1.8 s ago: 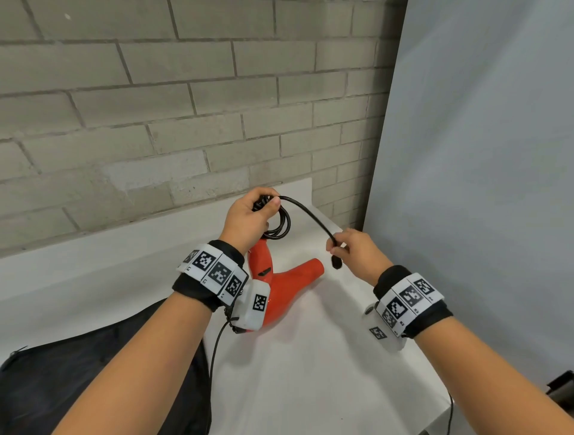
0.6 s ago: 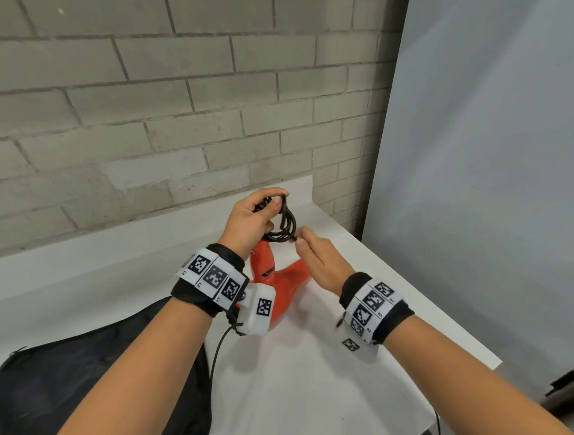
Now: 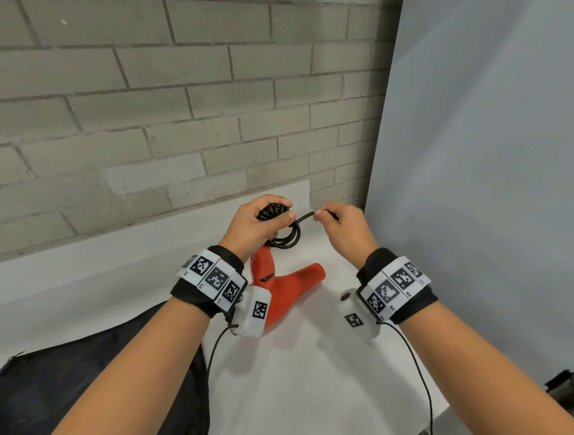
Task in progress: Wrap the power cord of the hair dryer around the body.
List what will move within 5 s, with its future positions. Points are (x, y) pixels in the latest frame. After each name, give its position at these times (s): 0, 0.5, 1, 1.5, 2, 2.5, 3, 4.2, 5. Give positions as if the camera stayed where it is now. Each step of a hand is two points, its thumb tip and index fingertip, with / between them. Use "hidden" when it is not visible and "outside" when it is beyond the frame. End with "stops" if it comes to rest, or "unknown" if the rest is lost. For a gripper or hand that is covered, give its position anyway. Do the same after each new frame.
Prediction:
black power cord: (282, 224) (284, 226) (269, 220) (283, 220) (292, 216) (284, 223) (284, 221) (282, 215) (293, 213)
left hand: (293, 215)/(292, 206) (298, 223)/(299, 209) (274, 204)/(275, 202) (287, 200)/(289, 198) (295, 206)/(304, 198) (288, 213)/(296, 196) (301, 219)/(298, 205) (280, 202)/(285, 194) (289, 203)/(295, 191)
right hand: (317, 210)/(312, 219) (304, 193)/(299, 205) (320, 242)/(312, 241) (296, 213)/(302, 211) (297, 218)/(300, 215) (290, 238)/(279, 224) (319, 197)/(317, 199) (296, 210)/(302, 197) (294, 211)/(310, 202)

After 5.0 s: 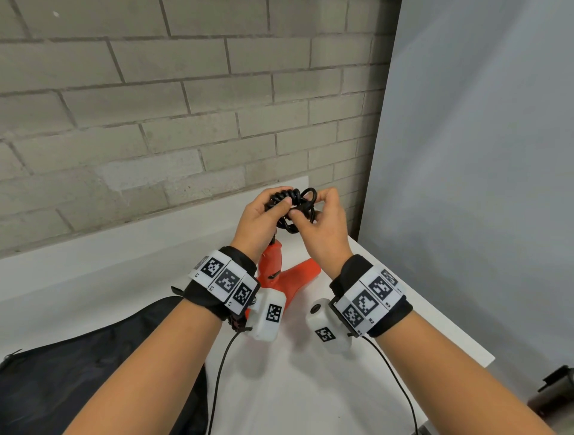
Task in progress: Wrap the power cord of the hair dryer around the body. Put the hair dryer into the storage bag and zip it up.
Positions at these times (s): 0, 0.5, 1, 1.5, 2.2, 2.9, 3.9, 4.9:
red hair dryer: (284, 283) (286, 285) (282, 286) (285, 290) (310, 258) (315, 258) (311, 261) (318, 256)
black power cord: (291, 209) (285, 211) (289, 220) (298, 228) (288, 266) (268, 320) (259, 323) (259, 323)
black zippered storage bag: (94, 375) (94, 375) (94, 375) (94, 375) (94, 375) (94, 375) (94, 375) (63, 365)
left hand: (288, 199)/(293, 187) (302, 207)/(296, 200) (301, 224)/(299, 202) (311, 238)/(312, 214) (294, 273)/(304, 253) (264, 320)/(266, 308) (241, 328)/(247, 309) (158, 288)/(168, 287)
right hand: (292, 207)/(308, 199) (285, 225)/(287, 197) (292, 233)/(284, 214) (306, 304)/(293, 270) (329, 289)/(342, 269) (351, 294)/(352, 263) (343, 288)/(349, 269) (183, 310)/(182, 307)

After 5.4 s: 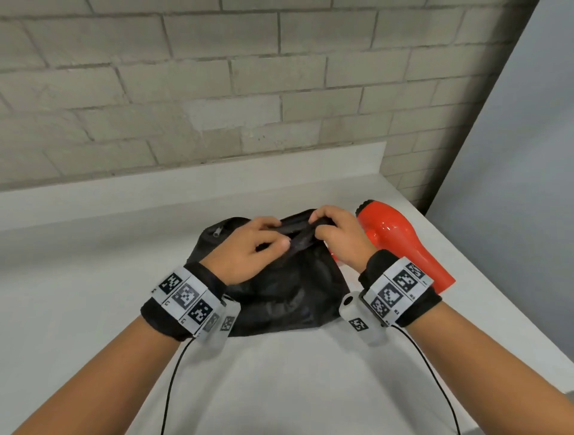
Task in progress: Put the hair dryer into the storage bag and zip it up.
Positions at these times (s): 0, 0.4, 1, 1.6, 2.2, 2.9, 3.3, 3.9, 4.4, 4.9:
red hair dryer: (392, 236) (392, 236) (392, 236) (392, 236) (392, 236) (392, 236) (389, 224) (395, 180) (391, 161) (340, 174)
black power cord: (320, 282) (320, 282) (320, 282) (320, 282) (320, 282) (320, 282) (320, 282) (315, 250) (301, 267) (321, 248)
black zippered storage bag: (278, 280) (286, 297) (305, 231) (309, 233) (271, 241) (260, 246) (271, 243) (266, 251) (306, 272) (313, 238)
left hand: (286, 245)/(295, 250) (266, 259)/(265, 267) (225, 224)/(236, 193) (231, 250)/(227, 204) (216, 270)/(221, 237) (221, 275)/(215, 243) (236, 275)/(224, 229) (232, 291)/(224, 231) (255, 270)/(264, 240) (255, 236)/(265, 204)
right hand: (312, 228)/(305, 225) (310, 239)/(295, 237) (354, 214)/(339, 208) (334, 217)/(324, 202) (304, 222)/(296, 207) (341, 223)/(333, 221) (344, 238)/(351, 231) (351, 203)/(354, 193) (339, 204)/(343, 181) (331, 227)/(316, 218)

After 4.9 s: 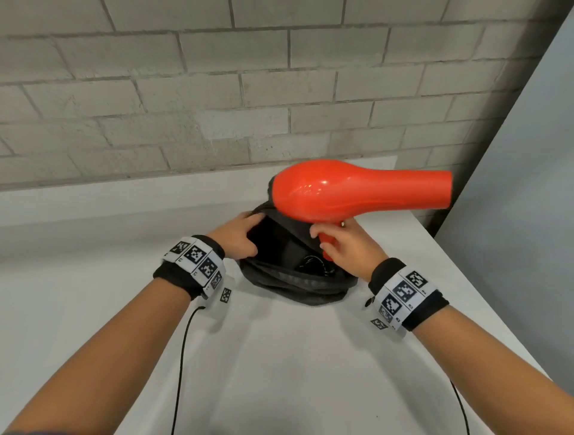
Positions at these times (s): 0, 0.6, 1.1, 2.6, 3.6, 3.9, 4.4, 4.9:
red hair dryer: (336, 193) (307, 215) (314, 213) (253, 212) hidden hidden hidden hidden
black zippered storage bag: (291, 262) (293, 252) (304, 250) (310, 251) (290, 251) (303, 249) (304, 254) (305, 256)
left hand: (251, 247)/(264, 216) (257, 210)/(281, 187) (303, 185)/(313, 164) (271, 209)/(254, 192) (222, 205)/(224, 193) (227, 219)/(218, 204) (239, 218)/(230, 208) (244, 222)/(240, 215)
right hand: (325, 244)/(310, 235) (330, 258)/(308, 261) (329, 265)/(309, 245) (384, 201)/(387, 209) (291, 204)/(282, 190) (228, 216)/(215, 204) (232, 211)/(231, 206) (238, 206)/(238, 208)

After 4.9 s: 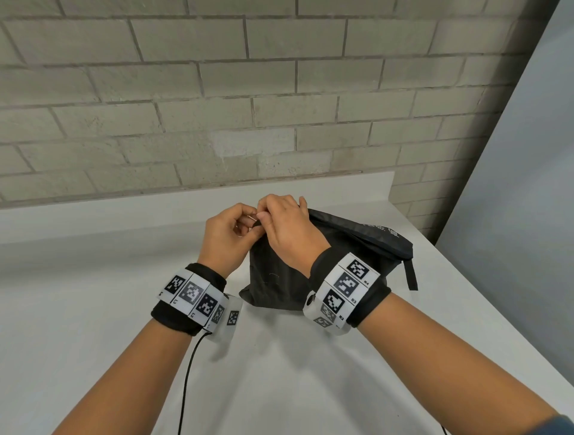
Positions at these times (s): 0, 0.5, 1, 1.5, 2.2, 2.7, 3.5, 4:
black zippered storage bag: (323, 257) (311, 263) (311, 258) (317, 256) (335, 249) (357, 234) (344, 232) (345, 232)
left hand: (264, 226)/(261, 219) (256, 218)/(255, 221) (253, 212)/(252, 217) (254, 214)/(255, 207) (262, 222)/(277, 221) (299, 204)/(303, 196) (300, 216)/(295, 202) (296, 222)/(293, 215)
right hand: (261, 211)/(259, 213) (286, 198)/(283, 205) (342, 196)/(341, 204) (418, 216)/(414, 225) (421, 210)/(408, 223) (415, 199)/(413, 208) (383, 210)/(373, 203) (391, 206)/(380, 198)

